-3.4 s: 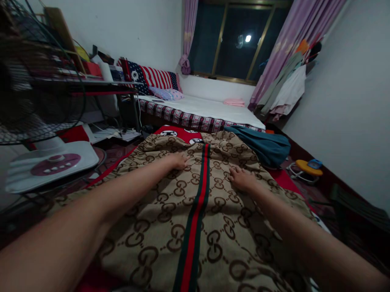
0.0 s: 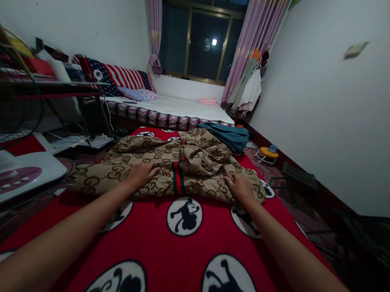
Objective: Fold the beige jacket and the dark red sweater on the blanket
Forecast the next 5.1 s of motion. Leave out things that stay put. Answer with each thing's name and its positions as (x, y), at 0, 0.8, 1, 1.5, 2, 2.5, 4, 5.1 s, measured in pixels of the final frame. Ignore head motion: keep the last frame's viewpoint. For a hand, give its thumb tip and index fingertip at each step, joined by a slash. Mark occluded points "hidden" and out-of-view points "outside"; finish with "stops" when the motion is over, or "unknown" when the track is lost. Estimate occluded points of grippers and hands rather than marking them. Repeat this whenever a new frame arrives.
beige patterned jacket with red-green stripe: (180, 164) (178, 170) (178, 168) (179, 170) (172, 169) (175, 174) (180, 174) (180, 174)
left hand: (160, 168)/(154, 168) (178, 174)/(180, 176) (179, 175)/(180, 180) (187, 184)/(183, 180) (184, 180)/(186, 179) (180, 177)/(180, 176) (127, 199)/(142, 179) (159, 199)/(166, 187)
right hand: (226, 177)/(231, 179) (219, 167)/(220, 161) (210, 167)/(213, 152) (233, 160)/(236, 152) (214, 134)/(223, 117) (203, 174)/(211, 167) (242, 199)/(238, 183) (234, 203)/(224, 191)

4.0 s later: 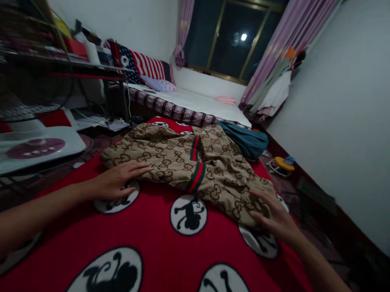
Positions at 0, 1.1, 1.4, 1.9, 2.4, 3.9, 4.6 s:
beige patterned jacket with red-green stripe: (194, 166) (194, 166) (194, 166) (193, 171) (191, 172) (196, 174) (196, 178)
left hand: (135, 185)/(153, 169) (166, 192)/(174, 181) (177, 178)/(181, 167) (179, 168)/(181, 162) (179, 167)/(181, 160) (139, 150)/(143, 137) unknown
right hand: (252, 210)/(250, 192) (245, 214)/(235, 198) (223, 200)/(222, 185) (226, 143)/(226, 144) (231, 133)/(229, 130) (243, 200)/(238, 192) (241, 202)/(234, 197)

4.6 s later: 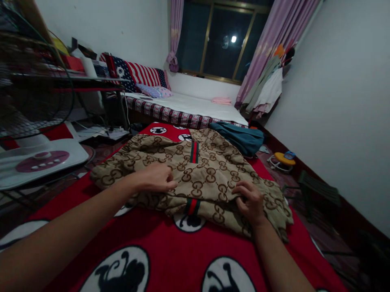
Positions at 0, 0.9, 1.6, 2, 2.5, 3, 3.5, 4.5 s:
right hand: (240, 197)/(232, 193) (218, 179)/(213, 164) (204, 184)/(208, 170) (212, 182)/(219, 174) (214, 191)/(212, 184) (212, 180)/(213, 184) (213, 181)/(213, 183) (223, 214)/(217, 192)

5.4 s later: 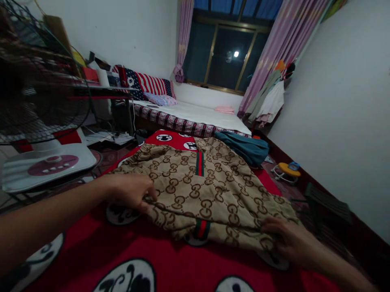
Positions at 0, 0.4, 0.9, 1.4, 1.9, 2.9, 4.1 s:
left hand: (151, 204)/(160, 200) (209, 187)/(210, 176) (210, 188)/(211, 177) (209, 186)/(208, 177) (193, 166)/(191, 152) (199, 183)/(205, 186) (176, 161)/(185, 148)
right hand: (279, 242)/(261, 233) (233, 158)/(231, 155) unknown

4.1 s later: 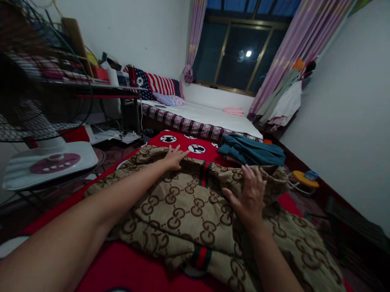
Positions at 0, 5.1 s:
left hand: (179, 165)/(189, 152) (189, 182)/(194, 176)
right hand: (233, 186)/(244, 170) (260, 203)/(245, 191)

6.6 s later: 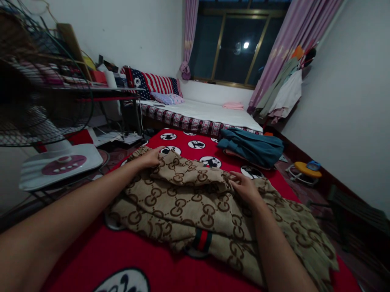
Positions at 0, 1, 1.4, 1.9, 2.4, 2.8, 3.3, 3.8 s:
left hand: (164, 164)/(169, 150) (196, 172)/(208, 172) (192, 193)/(197, 193) (166, 161)/(168, 153) (152, 157)/(153, 156) (171, 158)/(173, 156) (145, 151)/(147, 149) (206, 178)/(207, 170)
right hand: (228, 181)/(227, 175) (254, 184)/(250, 180) (257, 183)/(254, 182) (218, 183)/(220, 171) (231, 177)/(229, 176) (210, 181)/(207, 177) (209, 184)/(205, 181) (232, 175)/(225, 172)

